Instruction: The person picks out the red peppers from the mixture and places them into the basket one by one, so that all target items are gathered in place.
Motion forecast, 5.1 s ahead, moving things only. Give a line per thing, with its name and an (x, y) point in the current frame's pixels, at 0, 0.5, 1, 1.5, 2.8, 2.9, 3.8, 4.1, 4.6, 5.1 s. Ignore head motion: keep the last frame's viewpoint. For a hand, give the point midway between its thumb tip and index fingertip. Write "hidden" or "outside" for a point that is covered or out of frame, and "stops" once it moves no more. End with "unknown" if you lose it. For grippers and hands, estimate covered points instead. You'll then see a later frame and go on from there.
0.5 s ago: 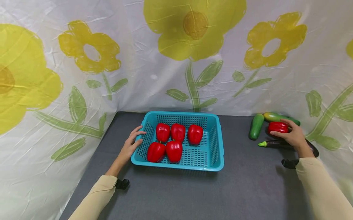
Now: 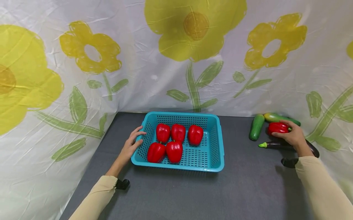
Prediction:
red bell pepper: (279, 129) (277, 124) (269, 126) (261, 126) (242, 128) (240, 130) (230, 133) (224, 134) (213, 134) (205, 133)
right hand: (270, 126) (271, 122) (263, 122) (255, 122) (234, 126) (234, 127) (226, 131) (221, 131) (211, 130) (201, 130)

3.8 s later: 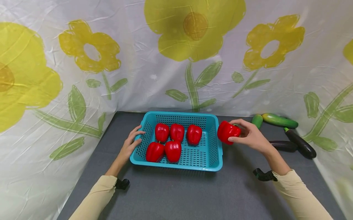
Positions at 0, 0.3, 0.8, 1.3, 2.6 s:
red bell pepper: (228, 133) (222, 134) (211, 134) (203, 133) (195, 142)
right hand: (224, 131) (220, 130) (210, 129) (200, 129) (192, 136)

